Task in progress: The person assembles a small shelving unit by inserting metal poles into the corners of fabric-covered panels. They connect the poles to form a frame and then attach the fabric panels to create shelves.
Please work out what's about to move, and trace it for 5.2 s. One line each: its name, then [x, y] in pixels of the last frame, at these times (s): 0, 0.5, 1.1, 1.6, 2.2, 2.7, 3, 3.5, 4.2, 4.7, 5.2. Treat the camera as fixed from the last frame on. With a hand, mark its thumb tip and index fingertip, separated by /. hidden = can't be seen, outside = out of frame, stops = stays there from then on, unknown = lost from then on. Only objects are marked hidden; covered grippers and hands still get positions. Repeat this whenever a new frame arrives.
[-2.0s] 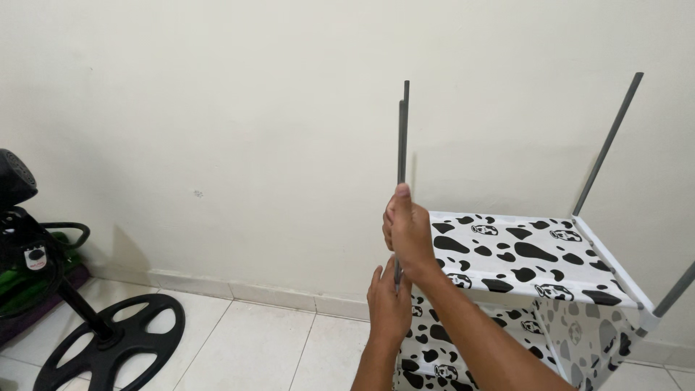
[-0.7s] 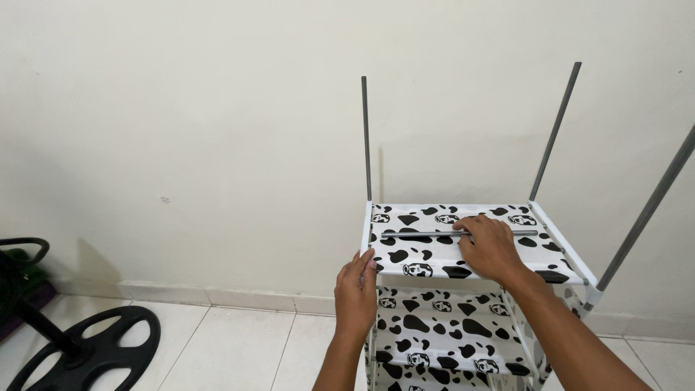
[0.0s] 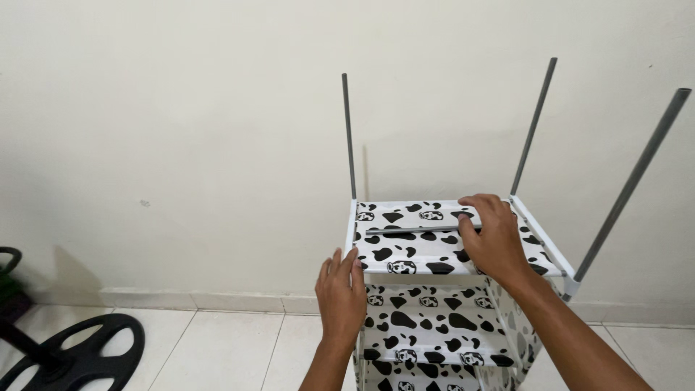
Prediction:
gray metal pole: [630, 186] [628, 186] [624, 186] [625, 184] [642, 181] outside [536, 185] [485, 229] [471, 205] stops
left hand: [356, 262]/[354, 251] [556, 273]/[536, 238] [594, 278]/[577, 272] [581, 286]/[571, 271] [591, 292]/[574, 265] [596, 291]/[585, 264] [592, 292]/[588, 272] [483, 290]/[481, 283] [375, 200]/[356, 193] [354, 174]/[344, 177] [353, 162]/[356, 171]
right hand: [463, 218]/[463, 202] [631, 169]/[647, 156] [647, 176]/[614, 218] [630, 175]/[601, 221] [647, 170]/[619, 214] outside/[665, 178] [525, 200]/[506, 203] [468, 242]/[452, 231] [462, 239]/[452, 217] [453, 238]/[448, 219] [453, 238]/[450, 214]

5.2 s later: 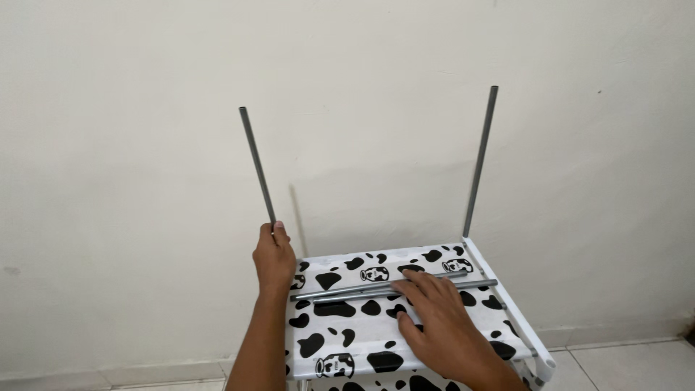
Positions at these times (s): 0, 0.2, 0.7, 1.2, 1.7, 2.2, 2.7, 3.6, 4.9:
gray metal pole: [261, 179] [261, 179] [261, 179] [261, 179] [249, 236] [249, 241] [249, 241] [188, 213] [388, 315]
left hand: [278, 224]/[284, 232] [286, 244]/[279, 242] [288, 298]/[286, 289] [309, 334]/[293, 333] [297, 305]/[290, 298] [310, 321]/[305, 318] [302, 313]/[302, 312] [282, 307]/[289, 311] [282, 322]/[271, 319]
right hand: [402, 317]/[396, 283] [402, 320]/[400, 282] [417, 313]/[411, 281] [343, 292]/[346, 270] [243, 251]/[248, 256] [248, 232]/[263, 277] [250, 233]/[267, 274] [206, 211]/[232, 250] [442, 293]/[441, 270]

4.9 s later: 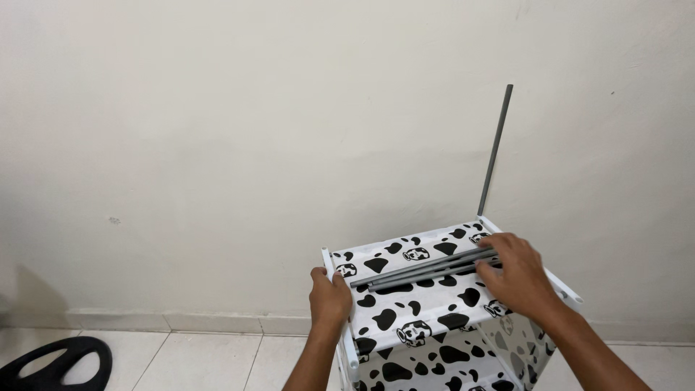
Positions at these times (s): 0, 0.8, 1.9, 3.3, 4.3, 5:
gray metal pole: [434, 269] [460, 258] [460, 258] [460, 258] [460, 258] hidden
gray metal pole: [495, 150] [495, 150] [543, 164] [550, 138] [461, 242] hidden
left hand: [337, 274]/[326, 273] [346, 238]/[324, 238] [517, 263]/[508, 268] [511, 269]/[502, 263] [380, 260]/[363, 245] [383, 268]/[378, 251]
right hand: [482, 267]/[483, 247] [514, 266]/[521, 266] [509, 164]/[521, 191] [519, 141]/[524, 169] [457, 252]/[445, 250] [454, 276]/[442, 256]

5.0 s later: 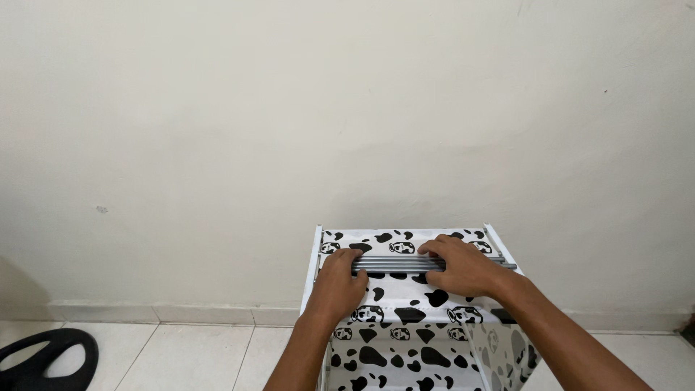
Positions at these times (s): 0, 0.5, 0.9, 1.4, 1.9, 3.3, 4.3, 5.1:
bundle of gray metal poles: [418, 264] [429, 273] [429, 269] [438, 245] [428, 250] [484, 201] [481, 261] [477, 261]
left hand: [362, 271]/[358, 252] [365, 277]/[358, 255] [363, 277]/[357, 253] [360, 265]/[346, 244] [420, 269]/[420, 280] [411, 240]/[440, 261] [420, 290]/[404, 280] [388, 269]/[380, 265]
right hand: [435, 280]/[425, 257] [426, 288]/[428, 275] [424, 278]/[422, 271] [423, 241]/[417, 247] [419, 225]/[417, 235] [475, 184]/[461, 191] [563, 207]/[557, 225] [603, 221]/[594, 258]

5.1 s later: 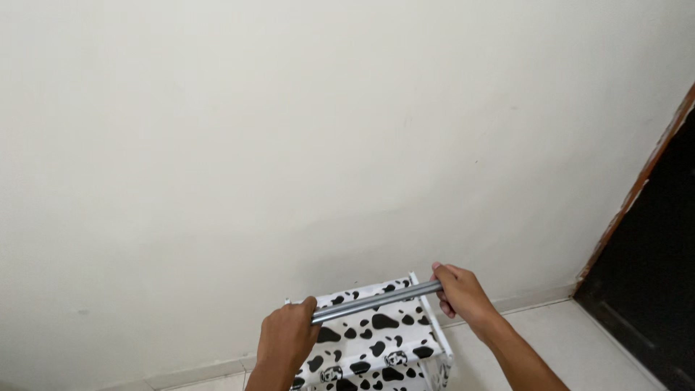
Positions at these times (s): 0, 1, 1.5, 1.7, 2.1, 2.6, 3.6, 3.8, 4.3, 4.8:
bundle of gray metal poles: [369, 303] [568, 384] hidden hidden hidden hidden hidden hidden hidden hidden
left hand: [314, 319]/[309, 318] [415, 378]/[430, 345] outside unknown
right hand: [437, 263]/[435, 288] outside unknown

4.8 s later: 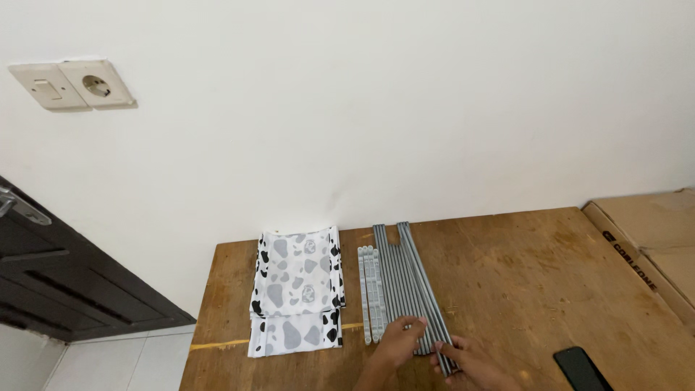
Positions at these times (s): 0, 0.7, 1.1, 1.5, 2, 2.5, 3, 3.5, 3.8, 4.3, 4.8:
bundle of gray metal poles: [428, 304] [436, 290] stops
left hand: [424, 317]/[417, 322] [407, 352]/[396, 340] [406, 353]/[396, 342] [407, 351]/[396, 339] [407, 352]/[396, 339] [404, 352]/[395, 339] [402, 353]/[393, 340] [398, 352]/[392, 340] [397, 350]/[391, 339] stops
right hand: [436, 343]/[432, 349] [443, 324]/[443, 332] [445, 330]/[446, 335] [442, 330]/[449, 331] [441, 335]/[447, 329] [454, 338]/[455, 332] [450, 343]/[455, 327] [455, 359]/[447, 325] [453, 359]/[449, 327] stops

